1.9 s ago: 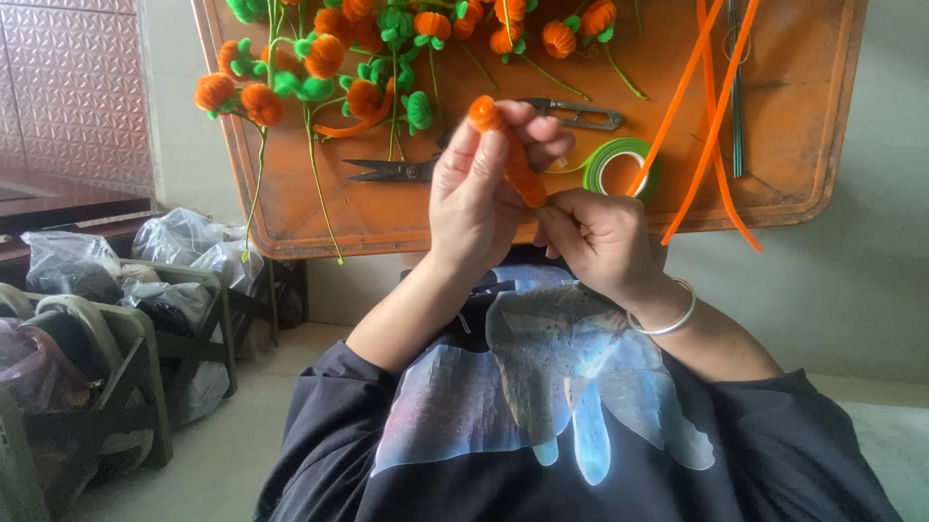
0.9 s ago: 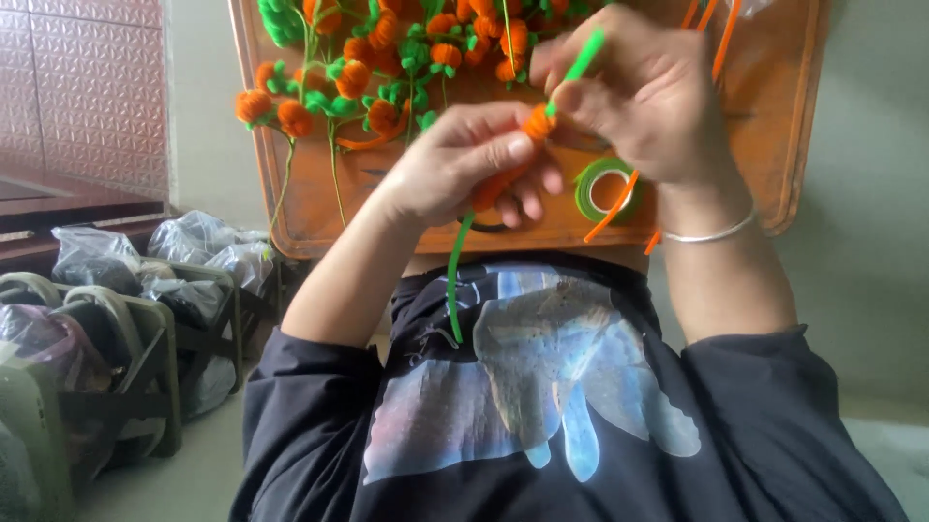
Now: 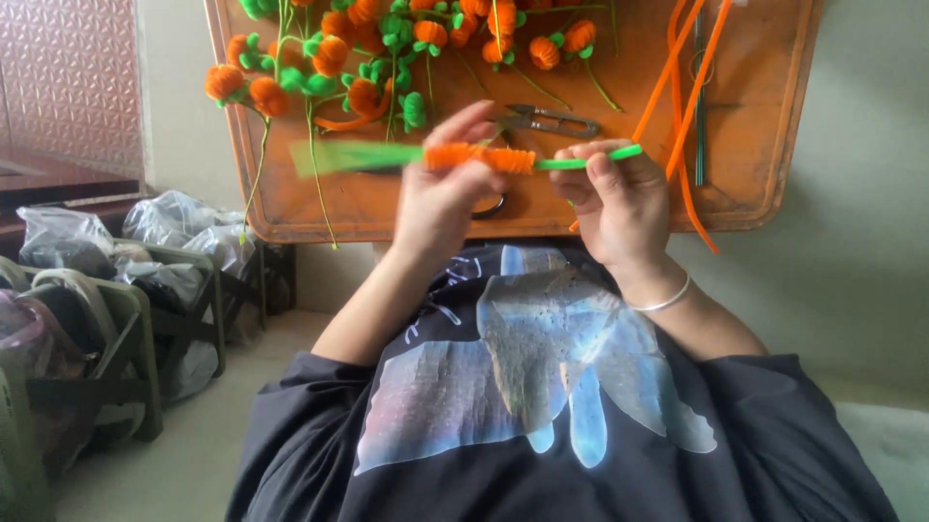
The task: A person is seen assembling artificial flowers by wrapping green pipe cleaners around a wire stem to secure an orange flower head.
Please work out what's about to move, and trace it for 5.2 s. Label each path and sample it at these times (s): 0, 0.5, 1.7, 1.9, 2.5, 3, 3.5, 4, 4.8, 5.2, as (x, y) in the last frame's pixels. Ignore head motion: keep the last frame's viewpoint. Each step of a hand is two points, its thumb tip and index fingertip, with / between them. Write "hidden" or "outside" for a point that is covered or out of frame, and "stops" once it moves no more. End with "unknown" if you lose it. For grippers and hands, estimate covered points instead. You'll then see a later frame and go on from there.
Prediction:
coiled orange pipe cleaner: (480, 158) (466, 141) (519, 145) (505, 123) (483, 117) (502, 133) (516, 150) (518, 145) (517, 154) (533, 168)
green pipe cleaner: (457, 157) (432, 142) (492, 94) (468, 77) (458, 72) (494, 88) (526, 112) (531, 106) (532, 122) (548, 136)
left hand: (499, 166)/(474, 103) (519, 148)/(509, 120) (499, 127)/(501, 81) (511, 144)/(480, 56) (531, 139)/(473, 44) (524, 152)/(492, 70) (502, 167)/(520, 103) (515, 153)/(518, 113) (517, 170)/(527, 117) (527, 174)/(549, 135)
right hand: (600, 157)/(582, 153) (588, 145)/(573, 144) (560, 94)/(577, 66) (587, 84)/(613, 36) (596, 104)/(613, 93) (549, 105)/(537, 88) (538, 103)/(528, 78) (552, 111)/(544, 93) (576, 93)/(539, 105) (571, 106)/(548, 129)

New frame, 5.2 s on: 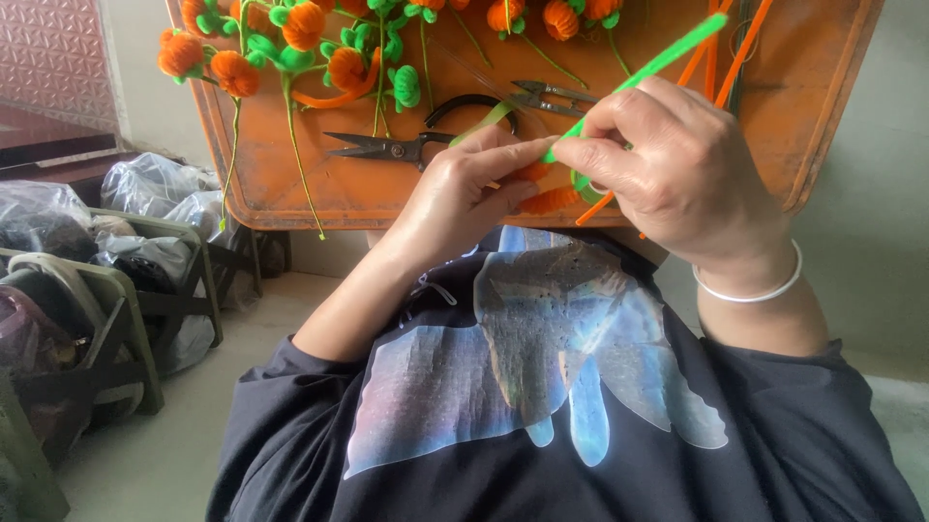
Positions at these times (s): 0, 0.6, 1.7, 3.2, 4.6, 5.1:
coiled orange pipe cleaner: (540, 177) (535, 121) (530, 134) (550, 130) (555, 127) (553, 144)
green pipe cleaner: (559, 146) (581, 93) (579, 102) (595, 105) (592, 101) (645, 123)
left hand: (533, 182)/(560, 141) (529, 149)/(523, 100) (548, 151)/(536, 98) (542, 158)/(533, 121) (537, 156)/(535, 119) (523, 155)/(521, 151)
right hand: (589, 118)/(560, 144) (598, 102)/(588, 102) (586, 120)/(584, 112) (585, 126)/(599, 124) (579, 126)/(590, 125) (607, 121)/(595, 117)

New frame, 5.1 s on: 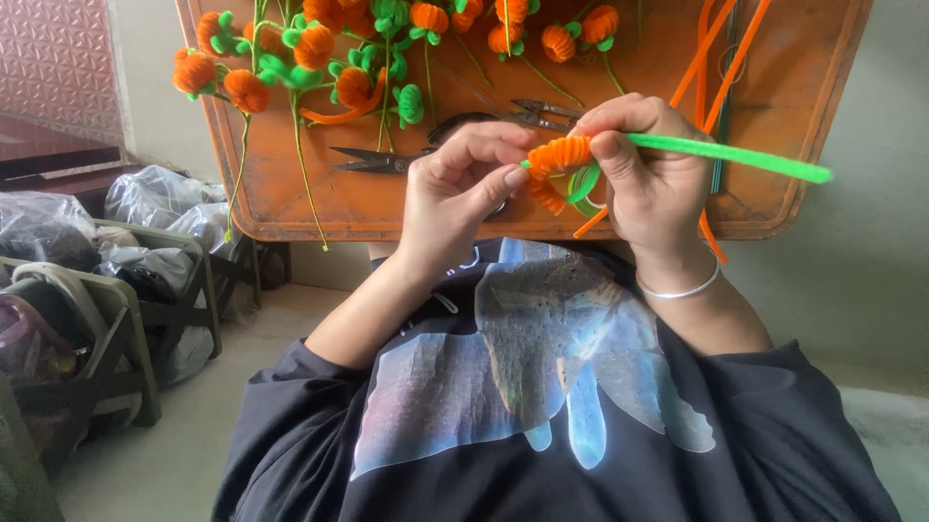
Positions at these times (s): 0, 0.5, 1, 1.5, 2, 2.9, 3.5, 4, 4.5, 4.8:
coiled orange pipe cleaner: (552, 160) (553, 154) (581, 134) (560, 159) (560, 155) (551, 162) (556, 178) (542, 153) (510, 194) (533, 191)
green pipe cleaner: (639, 141) (610, 135) (637, 116) (602, 129) (623, 115) (609, 118) (615, 115) (615, 113) (516, 259) (565, 251)
left hand: (523, 170)/(521, 166) (512, 164)/(505, 174) (475, 144)/(470, 154) (538, 196)/(524, 178) (522, 195)/(506, 197) (540, 190)/(523, 196) (531, 224)/(510, 230) (513, 186)/(499, 193) (523, 160)/(526, 154) (536, 210)/(539, 197)
right hand: (603, 139)/(591, 135) (629, 122)/(608, 128) (673, 99)/(649, 104) (629, 111)/(610, 118) (606, 117)/(600, 126) (578, 129)/(568, 133) (593, 124)/(586, 132) (592, 118)/(579, 121) (504, 230)/(501, 240) (542, 220)/(540, 223)

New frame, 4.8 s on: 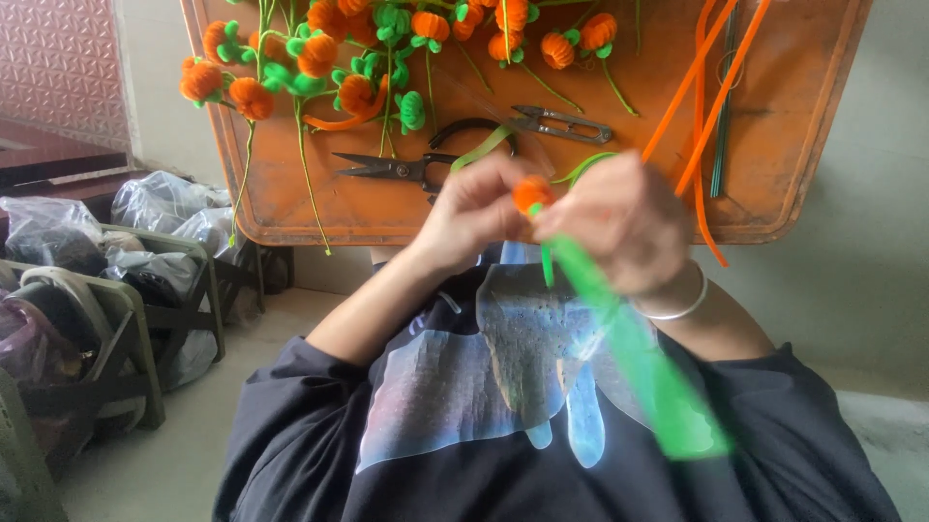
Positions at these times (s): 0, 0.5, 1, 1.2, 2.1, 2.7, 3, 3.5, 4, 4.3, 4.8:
coiled orange pipe cleaner: (531, 194) (550, 212) (547, 215) (546, 203) (531, 164) (537, 181) (532, 181) (531, 181) (534, 170) (537, 178) (536, 179)
green pipe cleaner: (563, 254) (586, 158) (587, 163) (605, 182) (557, 123) (569, 141) (565, 138) (574, 129) (630, 142) (666, 151) (614, 192)
left hand: (534, 213)/(537, 200) (524, 225)/(558, 192) (538, 215)/(568, 194) (538, 200)/(554, 188) (517, 150)/(529, 138) (533, 177)/(529, 170) (531, 179)/(522, 173) (533, 182)/(526, 176) (539, 184)/(529, 169) (545, 198)/(536, 175) (545, 203)/(538, 170)
right hand: (540, 224)/(538, 226) (575, 171)/(563, 169) (572, 178)/(564, 175) (579, 187)/(570, 184) (552, 192)/(558, 177) (564, 180)/(587, 155) (547, 187)/(566, 171) (565, 169)/(555, 173) (561, 189)/(557, 178) (552, 192)/(564, 188) (549, 183)/(558, 181)

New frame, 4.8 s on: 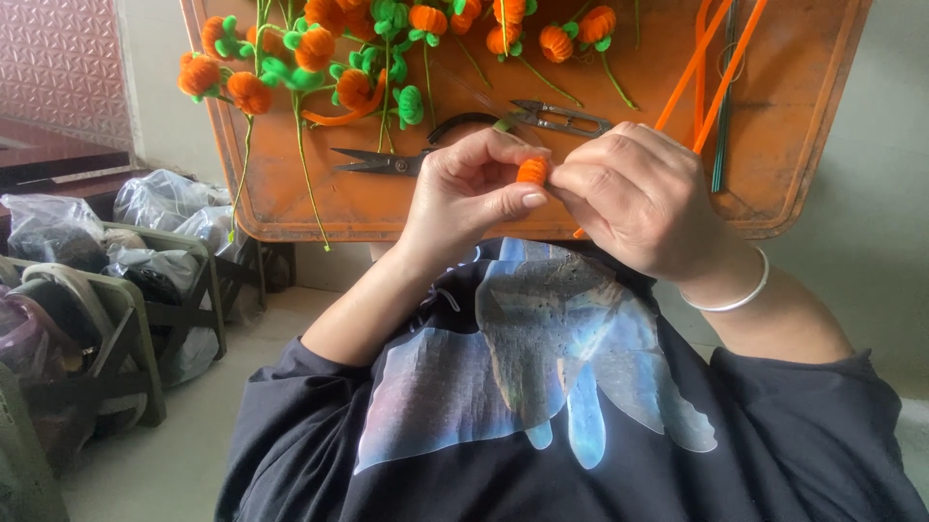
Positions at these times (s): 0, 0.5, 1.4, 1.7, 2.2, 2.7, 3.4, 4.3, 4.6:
coiled orange pipe cleaner: (533, 173) (534, 171) (537, 162) (545, 144) (560, 171) (564, 147) (562, 193) (538, 140) (542, 151)
green pipe cleaner: (612, 186) (567, 222) (588, 240) (584, 230) (578, 211) (561, 111) (552, 256) (601, 106) (492, 138)
left hand: (542, 197)/(536, 165) (542, 193)/(534, 172) (548, 176)/(568, 164) (518, 119)/(537, 72) (563, 178)/(575, 138) (538, 232)/(518, 62) (564, 203)/(583, 167) (546, 168)/(540, 116) (529, 136)/(542, 121)
right hand: (546, 176)/(554, 175) (547, 177)/(557, 182) (548, 172)/(549, 182) (573, 126)/(580, 141) (572, 153)/(571, 154) (589, 165)/(596, 145) (570, 193)/(575, 187) (562, 143)/(574, 140) (545, 127)/(551, 130)

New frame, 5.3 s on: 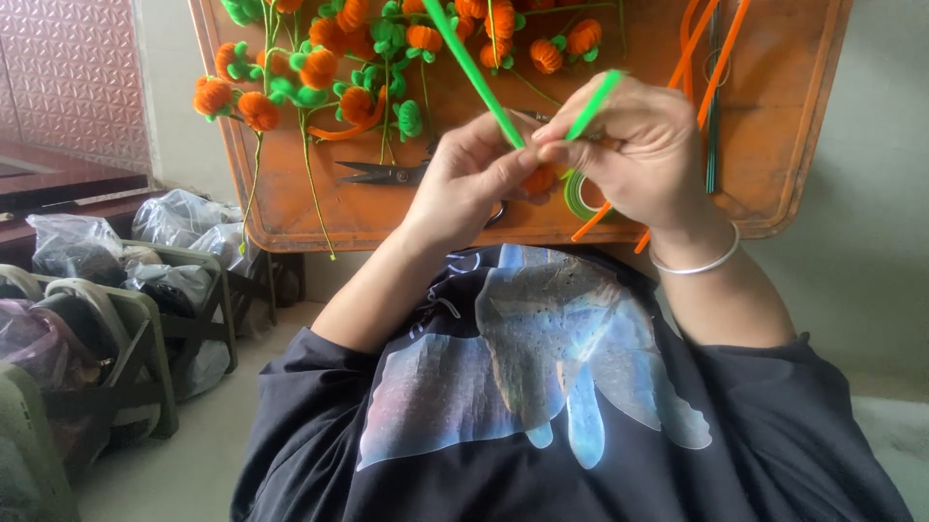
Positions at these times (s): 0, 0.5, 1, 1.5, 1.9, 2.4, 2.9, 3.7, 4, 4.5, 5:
coiled orange pipe cleaner: (539, 177) (535, 234) (528, 169) (535, 167) (526, 165) (515, 162) (530, 165) (546, 163) hidden hidden hidden
green pipe cleaner: (511, 133) (530, 190) (559, 145) (590, 138) (550, 184) (565, 131) (583, 159) (546, 140) (548, 175) (544, 164) (550, 163)
left hand: (537, 151)/(544, 150) (544, 219)/(547, 215) (542, 192)/(535, 158) (526, 152)/(523, 149) (512, 138)/(517, 139) (536, 154)/(537, 152) (520, 137)/(523, 141) (528, 132)/(531, 143) (555, 167)/(547, 161) (547, 156)/(556, 147) (558, 181)/(564, 150)
right hand: (541, 151)/(544, 136) (584, 151)/(549, 120) (565, 123)/(575, 122) (568, 138)/(582, 135) (536, 189)/(553, 192) (585, 116)/(599, 112) (558, 156)/(557, 149) (569, 137)/(570, 133) (570, 158)/(562, 149) (572, 169)/(564, 161) (571, 165)/(575, 157)

